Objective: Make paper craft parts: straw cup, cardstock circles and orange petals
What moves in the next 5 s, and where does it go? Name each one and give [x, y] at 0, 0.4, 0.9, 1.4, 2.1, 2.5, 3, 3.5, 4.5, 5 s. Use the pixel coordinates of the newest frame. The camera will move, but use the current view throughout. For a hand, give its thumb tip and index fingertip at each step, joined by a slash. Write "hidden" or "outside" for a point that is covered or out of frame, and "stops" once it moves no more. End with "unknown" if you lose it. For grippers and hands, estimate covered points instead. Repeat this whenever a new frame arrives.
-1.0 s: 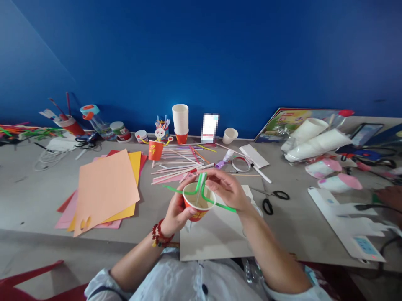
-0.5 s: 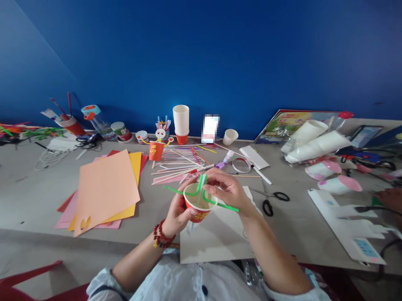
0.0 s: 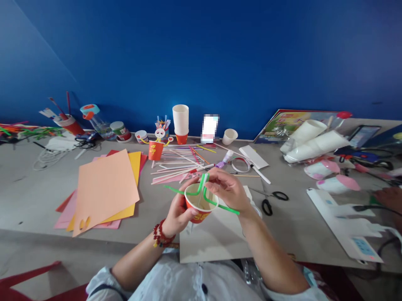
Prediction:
red paper cup with green straws: [200, 205] [200, 206] [200, 206] [199, 207] [196, 205] [196, 205] [194, 204] [191, 203] [192, 202] [207, 203]
left hand: [195, 211]/[195, 181] [195, 212]/[194, 181] [193, 212]/[194, 182] [194, 220]/[193, 180] [194, 219]/[192, 178] [199, 228]/[191, 177] [201, 220]/[190, 177] [198, 220]/[189, 177] [198, 219]/[190, 178] [184, 201]/[193, 184]
right hand: [206, 184]/[204, 185] [205, 185]/[209, 190] [204, 186]/[206, 190] [204, 187]/[204, 190] [212, 185]/[210, 186] [212, 209]/[216, 206] [211, 207]/[216, 208] [213, 206]/[215, 202] [212, 212]/[209, 189] [200, 213]/[203, 185]

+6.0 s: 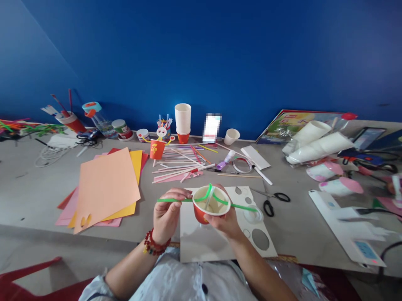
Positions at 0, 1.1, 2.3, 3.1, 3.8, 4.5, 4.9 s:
red paper cup with green straws: [210, 206] [201, 203] [203, 201] [205, 202] [204, 205] [199, 202] [201, 206]
left hand: [180, 202]/[184, 200] [196, 217]/[196, 186] [204, 214]/[195, 182] [206, 214]/[199, 182] [204, 222]/[198, 185] [198, 217]/[192, 182] [195, 225]/[193, 185]

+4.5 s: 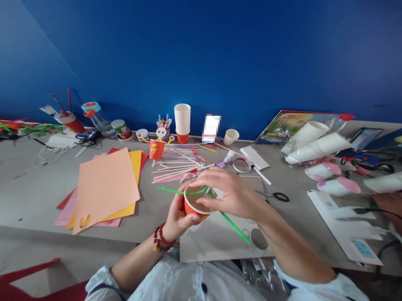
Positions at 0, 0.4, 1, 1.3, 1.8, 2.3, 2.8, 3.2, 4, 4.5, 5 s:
red paper cup with green straws: [199, 202] [200, 206] [199, 205] [200, 206] [201, 209] [200, 203] [203, 204] [197, 208] [197, 207] [201, 216] [200, 210]
left hand: [197, 218]/[192, 182] [194, 225]/[192, 186] [196, 222]/[193, 184] [197, 225]/[195, 187] [199, 231]/[196, 187] [199, 222]/[193, 184] [201, 227]/[195, 184] [175, 188]/[182, 174] [196, 189]/[200, 186] [200, 193]/[200, 189] [197, 183]/[198, 183]
right hand: [201, 197]/[195, 191] [213, 204]/[211, 193] [208, 201]/[209, 199] [210, 209]/[211, 208] [205, 204]/[210, 203] [206, 200]/[208, 193] [207, 190]/[208, 189] [203, 191]/[205, 190] [199, 192]/[202, 192] [200, 199]/[208, 194] [199, 187]/[203, 185]

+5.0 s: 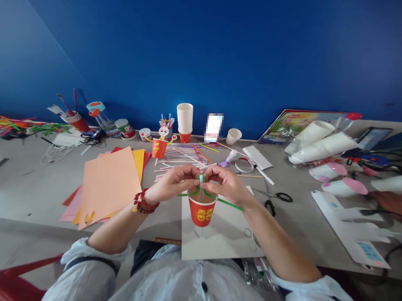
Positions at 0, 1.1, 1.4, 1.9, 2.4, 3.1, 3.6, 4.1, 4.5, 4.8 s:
red paper cup with green straws: [202, 207] [200, 202] [198, 201] [199, 200] [201, 202] [200, 203] [199, 198] [199, 202] [204, 196] [199, 202]
left hand: [199, 182]/[200, 181] [202, 180]/[198, 179] [199, 180]/[203, 170] [200, 178]/[203, 170] [203, 179]/[200, 180] [200, 180]/[203, 169] [198, 182]/[204, 178] [197, 182]/[205, 174] [165, 163]/[178, 160] [196, 201]/[199, 182]
right hand: [201, 186]/[205, 183] [206, 182]/[206, 182] [205, 181]/[205, 181] [204, 177]/[206, 179] [201, 180]/[207, 180] [200, 178]/[204, 175] [201, 176]/[205, 175] [199, 177]/[204, 175] [210, 171]/[214, 170] [204, 175]/[208, 171]

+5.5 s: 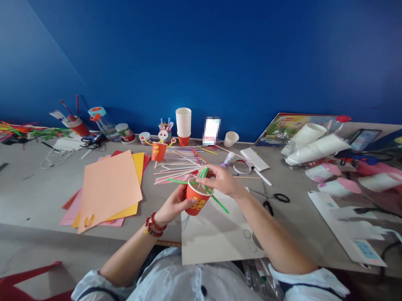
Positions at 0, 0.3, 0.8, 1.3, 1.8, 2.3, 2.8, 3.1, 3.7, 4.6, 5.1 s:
red paper cup with green straws: [197, 198] [195, 194] [157, 172] [157, 175] [153, 177] [149, 180] stops
clear tape roll: hidden hidden [253, 212] [253, 212] [253, 212] [253, 212] [246, 186] [215, 150] [216, 153] [217, 157] [217, 157]
white paper cup: [183, 118] [183, 118] [183, 118] [183, 118] [183, 118] [183, 118] [183, 118] [183, 118] [183, 118] [182, 117] [203, 103]
left hand: [196, 200]/[197, 184] [197, 201]/[195, 182] [160, 172]/[156, 163] [155, 173]/[154, 170] [152, 177]/[148, 174] [153, 188]/[144, 181] [198, 219]/[201, 203] [201, 223]/[203, 204] stops
right hand: [197, 180]/[198, 178] [192, 176]/[196, 175] [203, 198]/[203, 195] [203, 215]/[202, 214] [197, 225]/[196, 222] [207, 212]/[204, 205] [240, 189]/[239, 178] [216, 154]/[215, 149] [207, 145]/[207, 144] [187, 114]/[185, 113] [210, 106]/[209, 108]

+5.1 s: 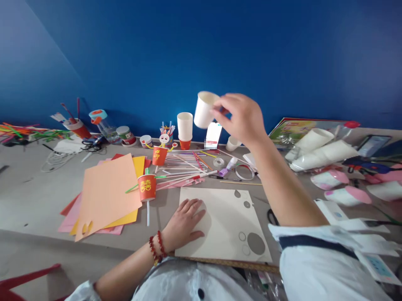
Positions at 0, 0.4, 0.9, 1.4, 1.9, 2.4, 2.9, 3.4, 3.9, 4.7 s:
white paper cup: [205, 110] [230, 193] [218, 124] [185, 121] stops
short white paper cup: [233, 144] [233, 144] [234, 143] [236, 142] [237, 140] [222, 185] [224, 196] [228, 199] [226, 201] [229, 205]
thin black pen: [222, 178] [222, 178] [222, 178] [222, 178] [222, 178] [222, 178] [222, 178] [222, 178] [224, 180] [244, 193]
left hand: [203, 235]/[207, 212] [202, 232]/[206, 212] [203, 233]/[207, 212] [203, 234]/[206, 212] [202, 232]/[207, 212] [203, 207]/[201, 184] [217, 205]/[218, 183] [226, 212]/[223, 183] [216, 212]/[223, 189] [223, 192]/[222, 193]
right hand: [213, 113]/[212, 114] [236, 200]/[230, 201] [229, 133]/[227, 138] [199, 116]/[195, 109] [241, 143]/[240, 145] [226, 193]/[221, 196] [265, 180]/[259, 179] [249, 175]/[246, 176] [231, 179]/[228, 179] [231, 191]/[231, 190]

